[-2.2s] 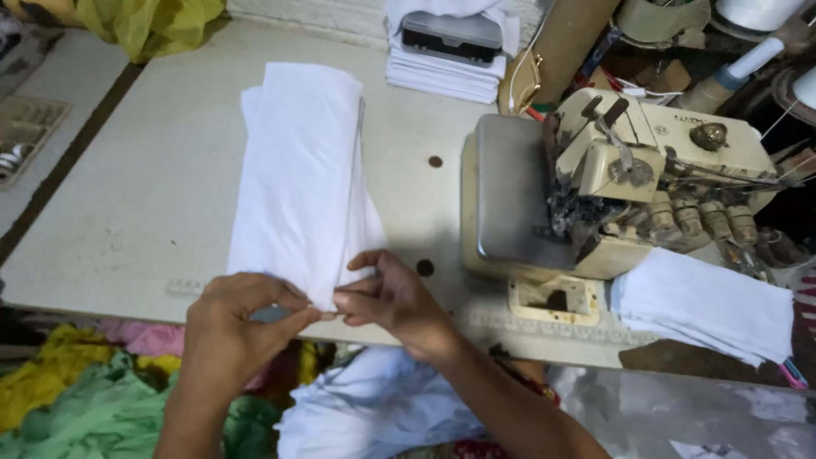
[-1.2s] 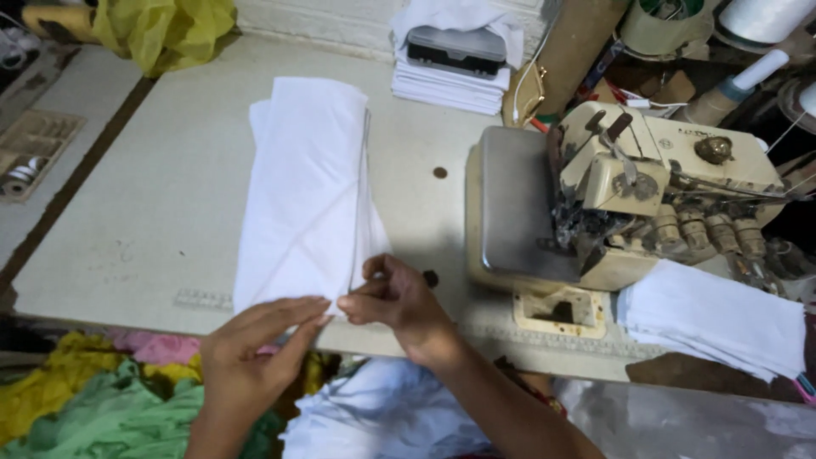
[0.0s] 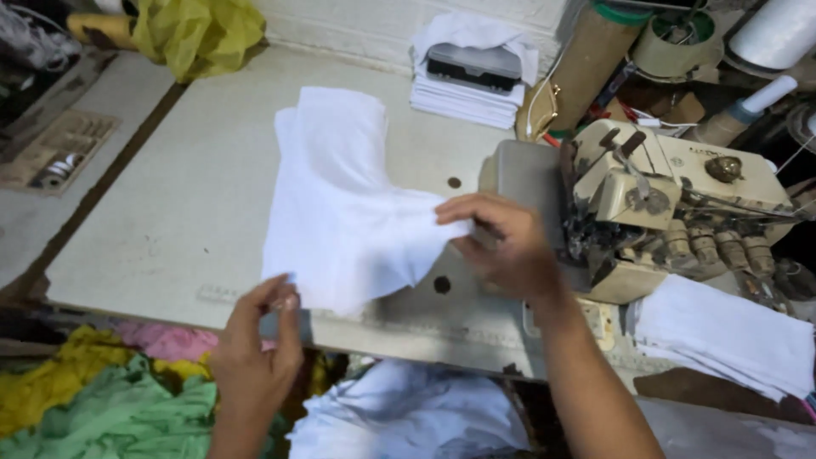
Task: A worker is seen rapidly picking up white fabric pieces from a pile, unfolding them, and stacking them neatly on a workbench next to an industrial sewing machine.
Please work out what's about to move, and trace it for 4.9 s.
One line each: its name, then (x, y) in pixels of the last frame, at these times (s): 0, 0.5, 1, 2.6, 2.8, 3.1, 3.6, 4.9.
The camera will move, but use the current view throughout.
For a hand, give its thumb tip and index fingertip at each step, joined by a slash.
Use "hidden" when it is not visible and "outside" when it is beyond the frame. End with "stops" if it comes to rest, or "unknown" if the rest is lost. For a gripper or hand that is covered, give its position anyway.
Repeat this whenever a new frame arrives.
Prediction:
white fabric piece: (347, 217) (359, 208) (355, 215) (715, 173) (516, 271) (553, 410) outside (471, 310)
left hand: (286, 299)/(279, 278) (337, 251)/(347, 232) (383, 317)/(347, 291) (479, 186)/(486, 169) (391, 309)/(385, 307) (405, 277)/(408, 265) (333, 434)/(351, 399) (380, 232)/(395, 225)
right hand: (448, 234)/(441, 224) (456, 239)/(451, 226) (450, 238)/(442, 224) outside (629, 338)/(614, 338) (714, 292)/(713, 290) outside/(764, 457) (522, 383)/(520, 378)

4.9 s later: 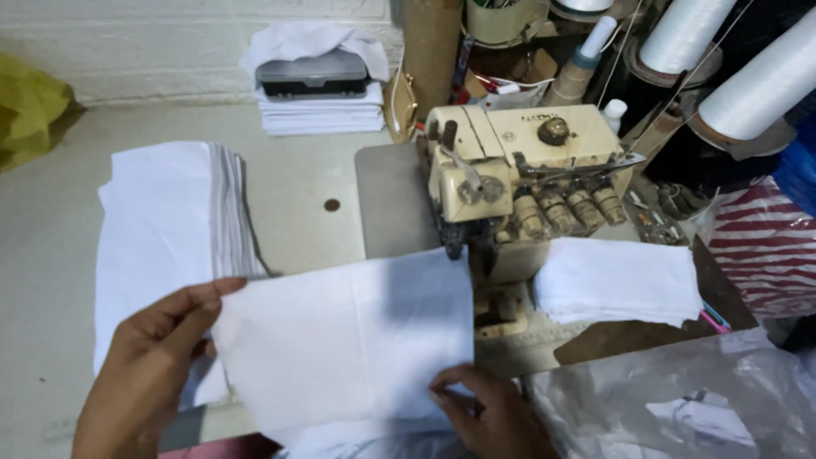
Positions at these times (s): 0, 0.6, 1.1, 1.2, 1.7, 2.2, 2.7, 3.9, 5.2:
white fabric piece: (357, 344) (363, 286) (301, 292) (303, 355) (492, 347) (500, 343) outside (357, 338) (457, 375)
left hand: (217, 302)/(239, 285) (220, 205)/(235, 183) (148, 351)/(144, 348) (138, 394)/(135, 402) (440, 385)/(456, 330) (454, 366)/(455, 345) (326, 369)/(315, 344) (211, 279)/(200, 240) (336, 452)/(355, 407)
right hand: (437, 396)/(435, 391) (437, 343)/(436, 328) (412, 269)/(387, 249) (433, 304)/(415, 290) (483, 351)/(497, 297) (525, 346)/(536, 343) (624, 407)/(624, 388) (445, 409)/(443, 404) (518, 270)/(519, 261)

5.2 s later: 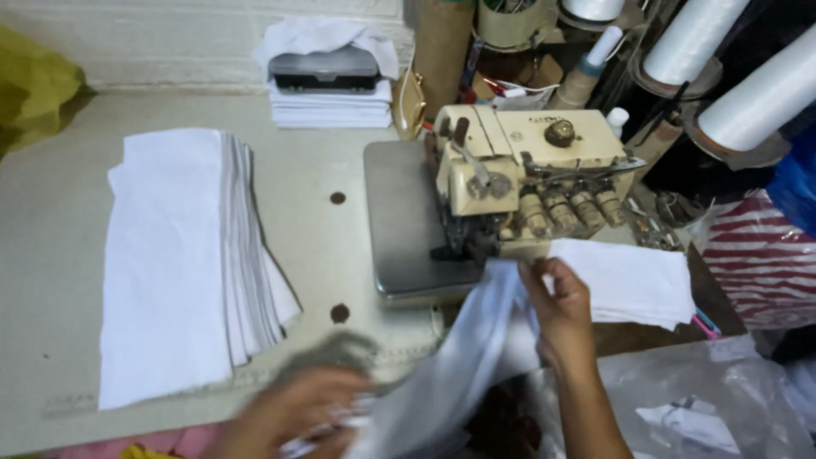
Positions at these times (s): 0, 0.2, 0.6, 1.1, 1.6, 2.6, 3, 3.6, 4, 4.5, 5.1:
white fabric piece: (459, 370) (486, 355) (465, 374) (452, 353) (421, 334) (397, 302) (397, 297) (404, 348) (402, 328) (402, 308) (402, 295)
left hand: (339, 439)/(360, 397) (450, 399)/(437, 326) (386, 393)/(361, 398) (420, 379)/(396, 341) (395, 252)/(396, 270) (336, 312)/(333, 312) (339, 372)/(336, 380) (332, 322)/(340, 318) (336, 356)/(338, 312) (329, 382)/(336, 332) (284, 369)/(294, 328)
right hand: (521, 270)/(522, 262) (483, 309)/(487, 295) (530, 277)/(533, 272) (407, 395)/(429, 346) (472, 338)/(481, 346) (407, 332)/(401, 292) (380, 400)/(378, 350) unknown

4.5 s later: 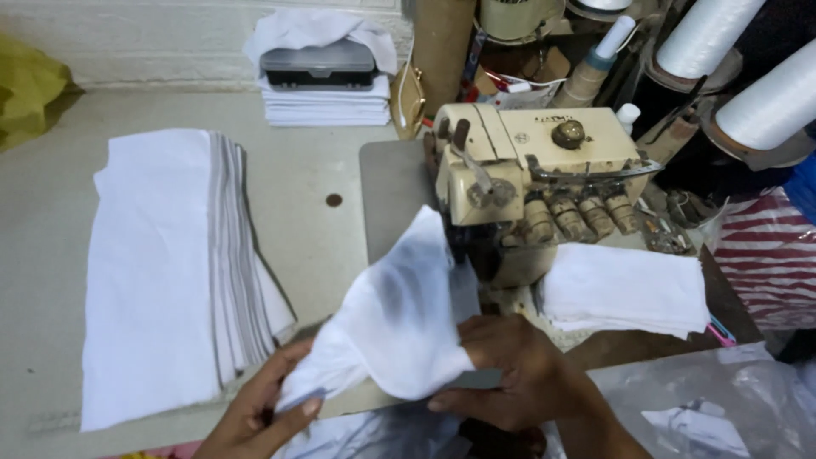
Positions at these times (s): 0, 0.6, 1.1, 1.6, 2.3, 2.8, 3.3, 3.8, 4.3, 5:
white fabric piece: (395, 319) (394, 307) (390, 296) (372, 300) (381, 441) outside outside stops
white fabric piece: (150, 274) (150, 274) (150, 274) (150, 274) (150, 274) (150, 274) (145, 271) (146, 267) (138, 279) (134, 288)
left hand: (319, 397)/(327, 342) (269, 387)/(280, 343) (290, 390)/(300, 340) (379, 422)/(346, 388) outside (163, 419)/(176, 402) (178, 412)/(171, 396) (200, 398)/(175, 404) (138, 427)/(111, 411) (153, 443)/(168, 415)
right hand: (430, 409)/(437, 385) (434, 385)/(463, 382) (434, 367)/(458, 358) (383, 327)/(357, 256) (465, 412)/(437, 375) outside/(318, 443) (210, 367)/(216, 344) (196, 388)/(211, 356) (202, 390)/(227, 366) (221, 382)/(241, 370)

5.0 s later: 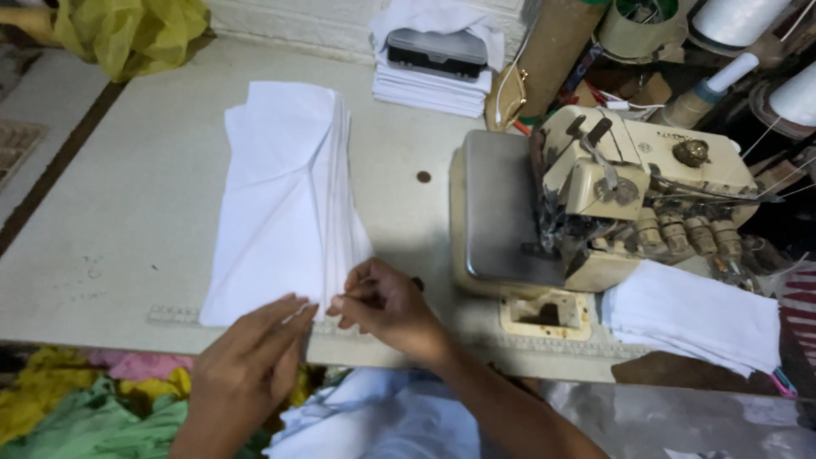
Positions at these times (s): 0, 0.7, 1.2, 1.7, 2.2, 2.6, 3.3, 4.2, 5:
white fabric piece: (272, 204) (272, 201) (272, 198) (263, 190) (268, 208) (306, 199) (322, 187) (402, 189) (487, 341)
left hand: (295, 329)/(313, 309) (313, 322)/(302, 315) (298, 321)/(298, 313) (283, 270)/(299, 250) (223, 305)/(199, 298) (206, 292)/(216, 277) (281, 236)/(299, 209) (336, 288)/(330, 283) (395, 320)/(398, 291)
right hand: (335, 300)/(351, 294) (320, 303)/(333, 292) (316, 304)/(348, 288) (313, 258)/(294, 245) (323, 245)/(293, 239) (417, 212)/(407, 198) (437, 192)/(426, 179) (526, 181)/(513, 157) (668, 277)/(666, 266)

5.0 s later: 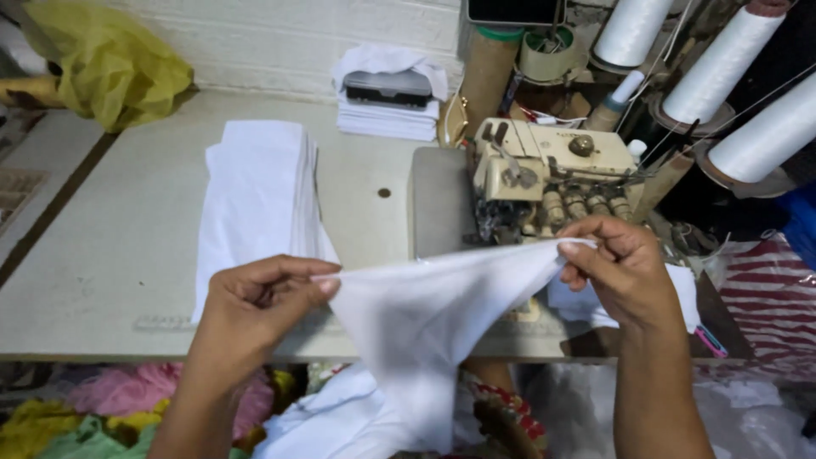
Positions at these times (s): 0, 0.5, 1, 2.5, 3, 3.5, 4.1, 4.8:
white fabric piece: (427, 319) (402, 290) (438, 233) (408, 305) (402, 302) (405, 275) (391, 215) (515, 309)
left hand: (332, 292)/(335, 269) (296, 232)/(306, 216) (296, 206)/(303, 200) (305, 252)/(324, 251) (303, 246)/(319, 244) (314, 198)/(328, 191) (295, 181)/(289, 167) (460, 296)/(476, 271)
right hand: (564, 248)/(562, 240) (551, 236)/(541, 231) (544, 265)/(549, 261) (501, 245)/(504, 246) (455, 345)/(462, 332) (463, 357)/(457, 354) (442, 238)/(447, 201) (537, 272)/(543, 256)

